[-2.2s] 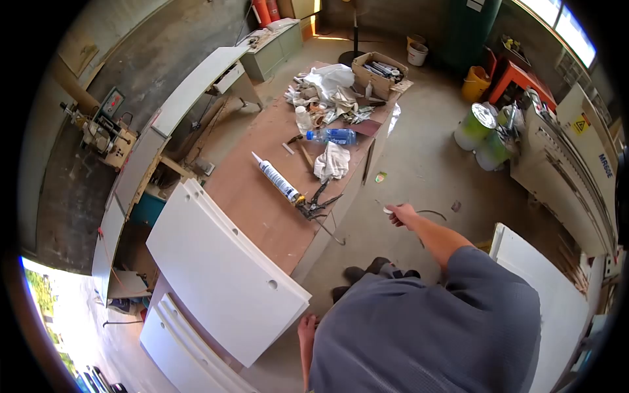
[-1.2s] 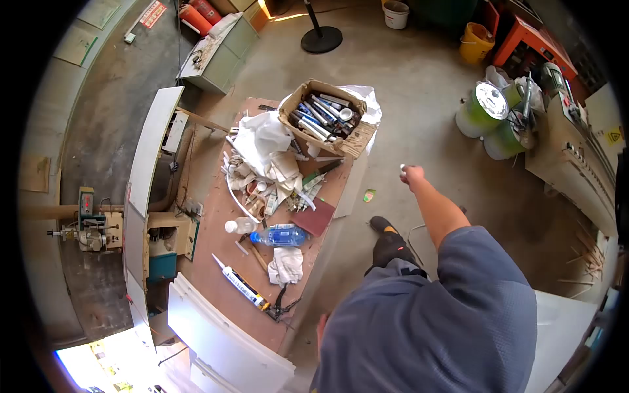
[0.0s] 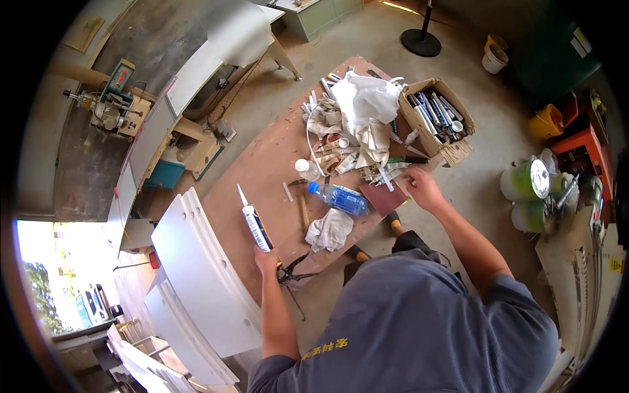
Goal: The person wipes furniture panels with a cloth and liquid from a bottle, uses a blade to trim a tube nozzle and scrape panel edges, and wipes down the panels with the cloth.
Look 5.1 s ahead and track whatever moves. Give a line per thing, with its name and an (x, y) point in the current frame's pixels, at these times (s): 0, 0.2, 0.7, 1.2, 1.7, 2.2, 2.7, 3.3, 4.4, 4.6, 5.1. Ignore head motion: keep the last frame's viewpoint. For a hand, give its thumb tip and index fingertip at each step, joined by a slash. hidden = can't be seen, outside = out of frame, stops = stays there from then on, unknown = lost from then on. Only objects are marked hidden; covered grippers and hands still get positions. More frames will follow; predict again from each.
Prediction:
caulking gun with sealant tube: (260, 236) (248, 216) (352, 121) (358, 121) (358, 121) (358, 121) (358, 121) (358, 121) hidden hidden hidden
white wiping cloth: (329, 231) (329, 231) (329, 231) (326, 227) (290, 342) (273, 359) (250, 335) (365, 189) (316, 362) (351, 391) outside
blue-labelled plastic bottle: (341, 198) (341, 198) (341, 198) (341, 198) (341, 198) (341, 198) (341, 198) (331, 195) (332, 375) outside outside
blue bottle cap: (313, 188) (313, 188) (313, 188) (313, 188) (313, 188) (313, 188) (313, 188) (307, 184) (317, 363) (367, 392) outside
left hand: (264, 242)/(253, 236) (261, 219)/(251, 210) (368, 122)/(349, 116) (330, 237)/(320, 233) (286, 319)/(287, 316) (263, 377)/(254, 366) (231, 352)/(227, 322) (333, 194)/(332, 202) (338, 355)/(317, 367) (382, 377)/(366, 389) (442, 389)/outside
right hand: (396, 185)/(394, 178) (343, 180)/(339, 172) (427, 154)/(423, 143) (392, 182)/(384, 180) (350, 253)/(343, 249) (285, 362)/(271, 353) (267, 327)/(238, 331) (364, 185)/(365, 186) (327, 368)/(313, 370) outside outside

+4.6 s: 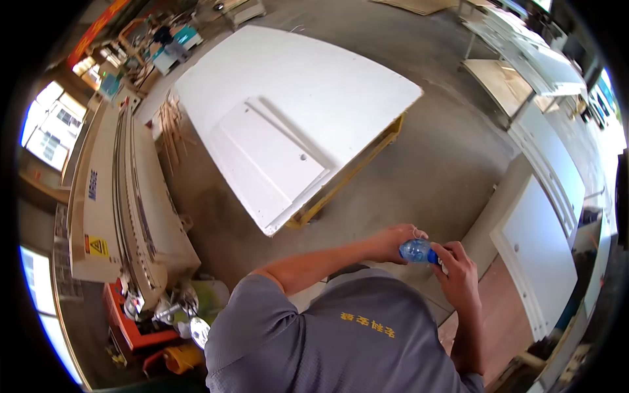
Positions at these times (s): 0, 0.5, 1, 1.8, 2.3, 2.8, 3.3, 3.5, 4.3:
white wiping cloth: (458, 264) (313, 135) (304, 101) (319, 130) (246, 120) (311, 112) (353, 103) (347, 105) (228, 162)
blue-labelled plastic bottle: (416, 252) (298, 183) (283, 145) (268, 133) (245, 146) (259, 152) (315, 119) (315, 122) (301, 123)
blue bottle cap: (433, 256) (310, 178) (309, 117) (347, 115) stops
left hand: (410, 262)/(426, 240) (309, 205)/(314, 180) (294, 159)/(283, 145) (284, 145)/(267, 137) (268, 161)/(248, 149) (276, 160)/(262, 152) (322, 133)/(314, 121) (320, 138)/(310, 128) (227, 199)/(227, 195)
right hand: (435, 265)/(438, 248) (320, 178)/(304, 169) (316, 120)/(309, 115) (321, 135)/(316, 135) (263, 128)/(251, 121) (318, 111)/(316, 107) (373, 105)/(371, 105) (367, 108)/(364, 107) (262, 150)/(249, 148)

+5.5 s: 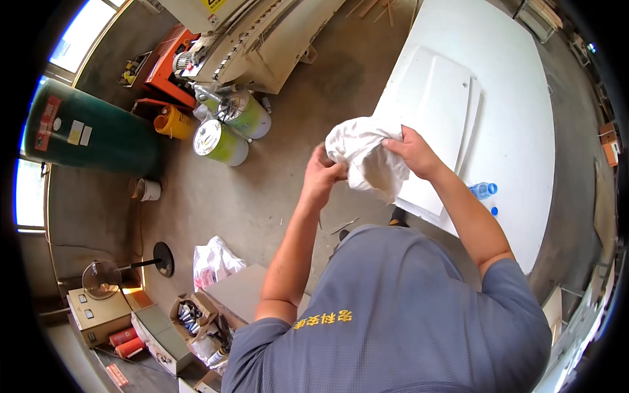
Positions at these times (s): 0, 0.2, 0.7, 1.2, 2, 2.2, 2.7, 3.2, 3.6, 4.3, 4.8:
white wiping cloth: (368, 155) (385, 140) (397, 158) (382, 144) (402, 136) (394, 157) (406, 185) (399, 182) (407, 177) (432, 136) (435, 133)
thin loose thread: hidden hidden (335, 138) (303, 140) hidden hidden hidden (362, 141) hidden hidden (340, 144)
left hand: (342, 162)/(338, 145) (333, 151)/(327, 140) (358, 160)/(354, 143) (321, 163)/(334, 141) (380, 137)/(383, 121) (375, 149)/(378, 134) (372, 176)/(380, 171) (366, 157)/(372, 148) (293, 161)/(288, 141) (374, 163)/(383, 165) (358, 145)/(361, 167)
right hand: (383, 142)/(373, 134) (398, 137)/(391, 126) (409, 143)/(406, 133) (429, 152)/(416, 146) (453, 135)/(407, 140) (425, 160)/(402, 153) (439, 187)/(422, 186) (404, 179)/(397, 167) (417, 173)/(406, 159) (443, 131)/(427, 124) (448, 132)/(437, 124)

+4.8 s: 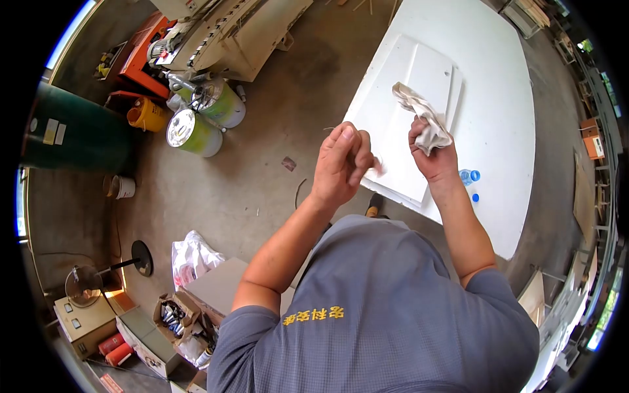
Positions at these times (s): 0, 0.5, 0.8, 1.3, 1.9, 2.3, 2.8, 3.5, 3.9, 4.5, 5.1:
white wiping cloth: (424, 120) (437, 128) (426, 136) (415, 141) (361, 172) (372, 162) (383, 161) (486, 166) (473, 174) (512, 164) (486, 166)
blue-labelled plastic bottle: (469, 177) (469, 177) (469, 177) (469, 177) (469, 177) (469, 177) (469, 177) (468, 177) (463, 179) (494, 170) (472, 169)
thin loose thread: (329, 129) (237, 167) (223, 171) (215, 177) hidden hidden hidden hidden hidden hidden hidden
left hand: (349, 129)/(351, 153) (241, 174)/(236, 172) (228, 179)/(221, 172) (207, 181)/(200, 172) (345, 154)/(356, 153) (366, 164)/(366, 157) (339, 173)/(373, 161) (361, 191)/(374, 177) (347, 190)/(359, 175) (356, 179)/(366, 170) (324, 170)/(334, 162)
right hand: (437, 118)/(425, 111) (451, 129)/(444, 124) (439, 130)/(429, 125) (430, 133)/(416, 127) (372, 162)/(363, 163) (388, 156)/(379, 162) (428, 150)/(396, 135) (479, 176)/(482, 161) (465, 173)/(468, 172) (514, 158)/(515, 165) (483, 160)/(484, 164)

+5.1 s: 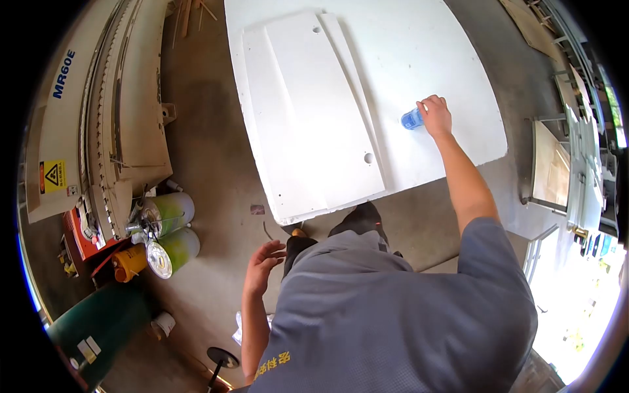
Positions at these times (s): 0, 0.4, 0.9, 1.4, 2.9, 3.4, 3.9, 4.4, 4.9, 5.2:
white wiping cloth: (427, 106) (441, 102) (352, 159) (355, 140) (306, 19) (298, 21) (298, 20) (277, 31) (276, 39) (302, 105)
left hand: (275, 260)/(278, 242) (218, 258)/(225, 244) (217, 213)/(229, 205) (259, 86)/(270, 74) (237, 26)/(246, 17) (234, 33)/(246, 26) (232, 30)/(244, 24) (232, 27)/(243, 20) (231, 27)/(243, 21) (237, 20)/(249, 14)
right hand: (420, 102)/(423, 104) (427, 100)/(432, 94) (331, 150)/(359, 147) (329, 102)/(355, 106) (298, 14)/(321, 13) (272, 21)/(294, 16) (274, 22)/(296, 16) (252, 34)/(276, 28) (252, 39)/(276, 33) (286, 96)/(309, 97)

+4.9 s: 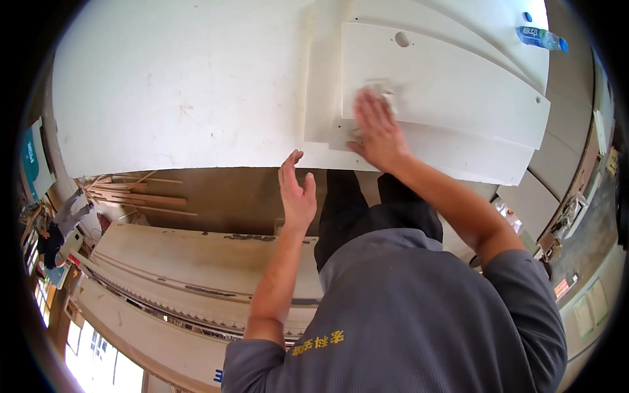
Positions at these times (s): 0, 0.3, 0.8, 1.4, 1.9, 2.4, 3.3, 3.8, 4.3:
white wiping cloth: (376, 106) (485, 126) (497, 116) (548, 116) (548, 115) (542, 132) (500, 164) (493, 187) (536, 234)
white door panel with hinge holes: (452, 84) (452, 84) (454, 91) (457, 83) (453, 87) (445, 96) (405, 71) (385, 43) (385, 43)
left hand: (308, 174)/(296, 152) (308, 166)/(297, 141) (457, 70)/(458, 45) (449, 74)/(450, 46) (450, 72)/(451, 44) (452, 74)/(453, 47) (281, 54)/(254, 43) (486, 186)/(483, 171) (540, 229)/(538, 226)
right hand: (348, 142)/(357, 100) (453, 130)/(476, 111) (478, 119)/(500, 109) (540, 102)/(551, 112) (541, 95)/(551, 102) (530, 120)/(544, 124) (490, 164)/(504, 158) (502, 196)/(502, 175) (538, 241)/(538, 232)

